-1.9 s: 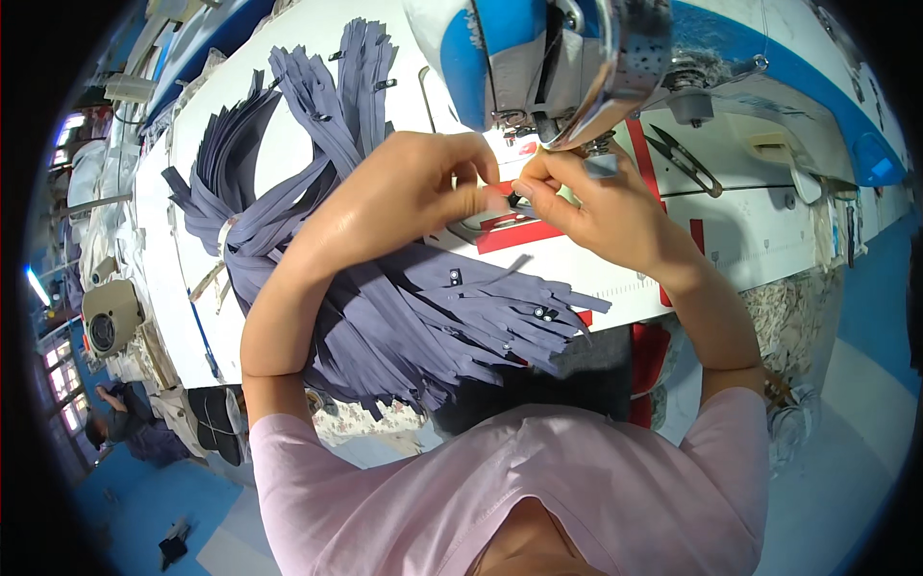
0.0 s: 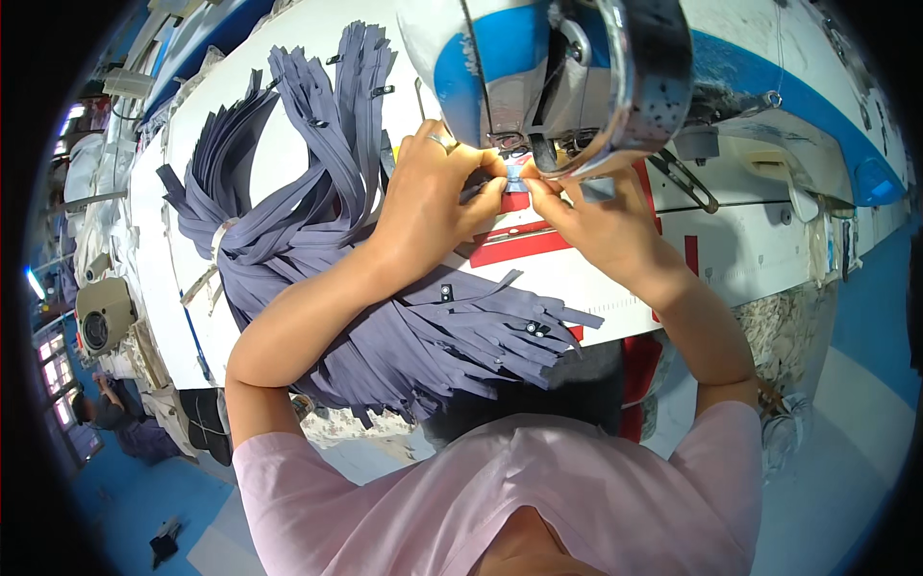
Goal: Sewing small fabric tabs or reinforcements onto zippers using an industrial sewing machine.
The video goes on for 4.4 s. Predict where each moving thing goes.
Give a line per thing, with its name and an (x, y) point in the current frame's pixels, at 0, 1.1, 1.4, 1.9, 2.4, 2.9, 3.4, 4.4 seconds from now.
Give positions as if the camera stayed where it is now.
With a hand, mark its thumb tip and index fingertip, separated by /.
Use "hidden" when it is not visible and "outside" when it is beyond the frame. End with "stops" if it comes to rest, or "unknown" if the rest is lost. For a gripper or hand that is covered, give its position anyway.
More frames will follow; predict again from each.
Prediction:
purple-grey zipper: (513, 176) (503, 166) (503, 167) (504, 168) (501, 165) (503, 168) (292, 183) hidden
left hand: (496, 195)/(489, 181) (480, 166)/(483, 134) (478, 169)/(480, 134) (472, 173)/(474, 137) (470, 171)/(472, 133) (472, 176)/(474, 136) (408, 95)/(399, 89) (367, 290)/(382, 271)
right hand: (538, 191)/(551, 181) (554, 176)/(522, 146) (534, 169)/(542, 162) (534, 167)/(537, 156) (534, 165)/(541, 152) (533, 167)/(536, 151) (513, 219)/(523, 206) (490, 248)/(484, 233)

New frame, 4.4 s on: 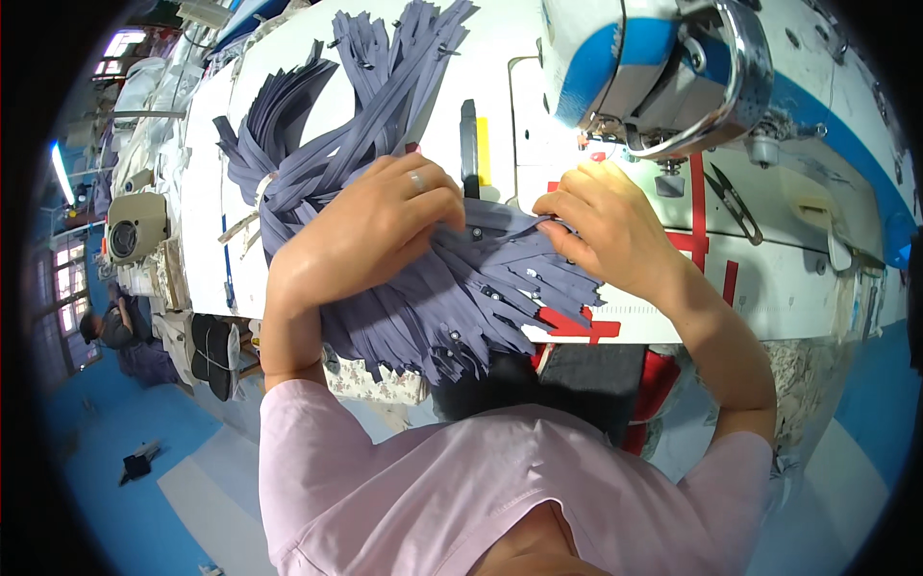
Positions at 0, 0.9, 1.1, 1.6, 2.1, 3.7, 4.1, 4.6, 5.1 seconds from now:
tied bundle of purple-grey zippers: (300, 202) (366, 141) (379, 145) (355, 134) stops
purple-grey zipper: (498, 230) (489, 177) (503, 172) (536, 174) (559, 162) (590, 160) (586, 158) (571, 156) (567, 156)
left hand: (425, 242)/(445, 226) (343, 88)/(321, 63) (342, 86)/(358, 55) (520, 180)/(528, 170) (551, 151)/(517, 153) (550, 166)/(568, 157) (559, 160)/(565, 148) (548, 143)/(528, 133) (547, 144)/(529, 133)
right hand: (550, 230)/(548, 214) (550, 228)/(539, 204) (557, 224)/(546, 199) (551, 239)/(542, 212) (593, 195)/(604, 169) (611, 178)/(631, 180) (606, 174)/(618, 170) (609, 163)/(605, 140) (621, 175)/(599, 143)

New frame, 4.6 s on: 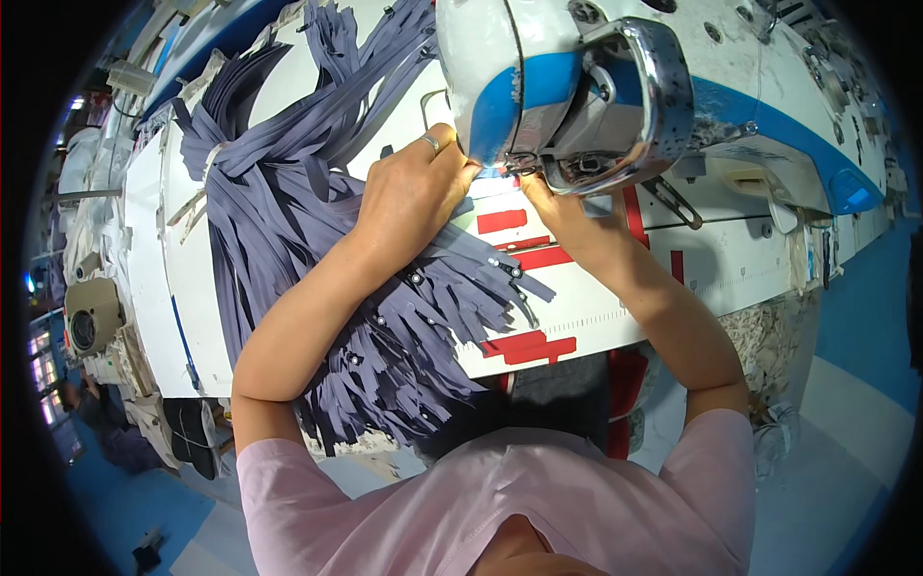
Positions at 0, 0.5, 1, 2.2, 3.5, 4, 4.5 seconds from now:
purple-grey zipper: hidden hidden hidden hidden hidden (461, 231) (457, 184)
left hand: (470, 176)/(449, 170) (469, 177)/(450, 169) (460, 174)/(455, 162) (456, 177)/(443, 171) (419, 123)/(416, 86) (446, 226)/(437, 212) (436, 195)/(426, 185)
right hand: (534, 181)/(526, 159) (548, 190)/(521, 163) (538, 182)/(544, 175) (539, 205)/(541, 163) (524, 173)/(552, 190) (536, 179)/(540, 170) (533, 186)/(536, 177)

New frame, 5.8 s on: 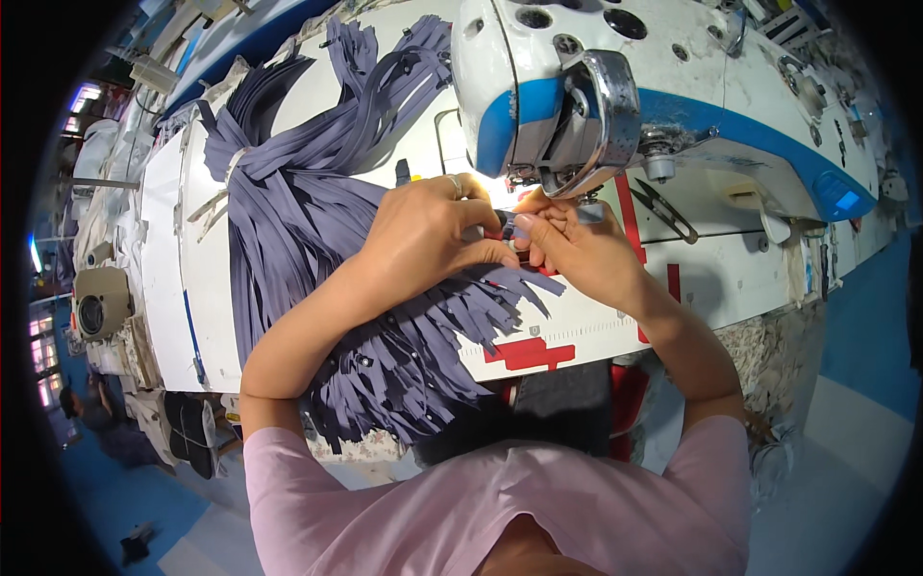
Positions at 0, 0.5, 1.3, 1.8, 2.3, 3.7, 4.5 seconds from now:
purple-grey zipper: (506, 225) (499, 216) (508, 212) (509, 203) (505, 194) (500, 198) (498, 200)
left hand: (505, 251)/(487, 224) (478, 217)/(464, 215) (489, 220)/(486, 206) (487, 214)/(485, 200) (485, 194)/(479, 177) (467, 195)/(473, 167) (467, 195)/(469, 175)
right hand: (522, 223)/(518, 216) (524, 214)/(518, 219) (528, 207)/(545, 210) (532, 221)/(528, 203) (534, 201)/(545, 195) stops

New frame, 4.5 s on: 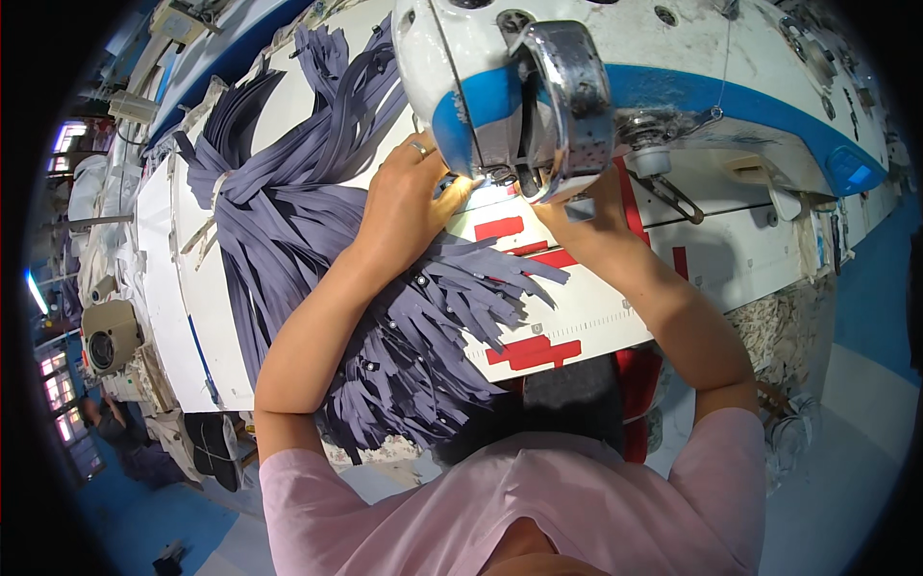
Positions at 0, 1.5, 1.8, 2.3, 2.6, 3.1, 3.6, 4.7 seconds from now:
purple-grey zipper: (490, 193) (375, 160) (375, 160) (375, 160) (375, 160) (375, 160) hidden hidden
left hand: (458, 190)/(458, 169) (467, 212)/(468, 205) (485, 219)/(484, 194) (459, 211)/(456, 185) (466, 212)/(460, 192) (474, 211)/(469, 196) (471, 206)/(457, 194) (459, 188)/(468, 162)
right hand: (533, 184)/(542, 183) (539, 195)/(544, 186) (510, 220)/(522, 207) (525, 212)/(527, 210) (515, 220)/(518, 211) (518, 213)/(533, 208) (517, 204)/(523, 188) (530, 201)/(513, 178)

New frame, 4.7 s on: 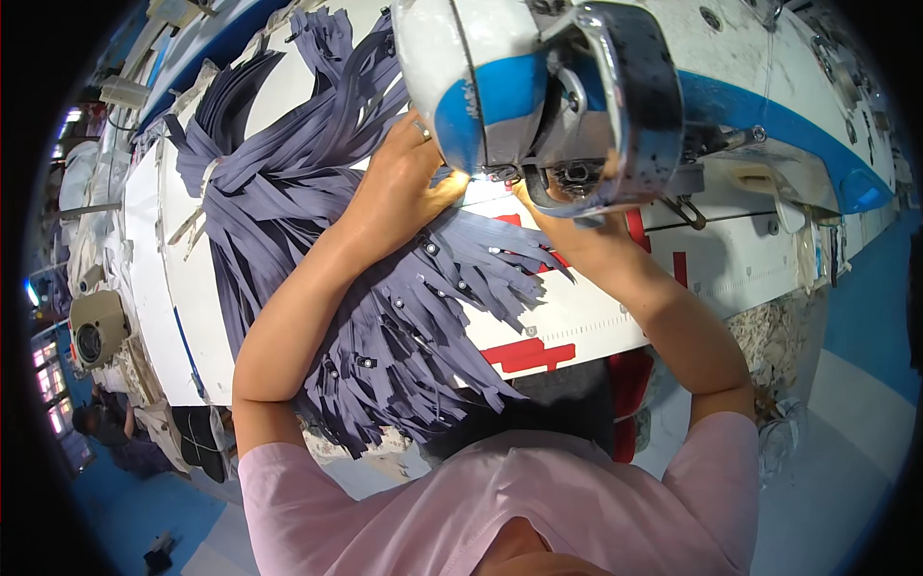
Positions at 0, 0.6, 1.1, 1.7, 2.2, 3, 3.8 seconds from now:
purple-grey zipper: (487, 189) (486, 188) (488, 187) (487, 186) (430, 131) (407, 131) hidden
purple-grey zipper: hidden hidden hidden hidden hidden (443, 244) (474, 198)
left hand: (455, 183)/(466, 156) (454, 184)/(463, 150) (448, 186)/(456, 152) (453, 184)/(459, 152) (417, 133)/(408, 119) (427, 236)/(420, 215) (450, 201)/(454, 184)
right hand: (528, 198)/(511, 173) (532, 195)/(516, 155) (538, 196)/(526, 163) (546, 201)/(526, 166) (523, 185)/(533, 182) (513, 197)/(523, 189) (508, 217)/(515, 209)

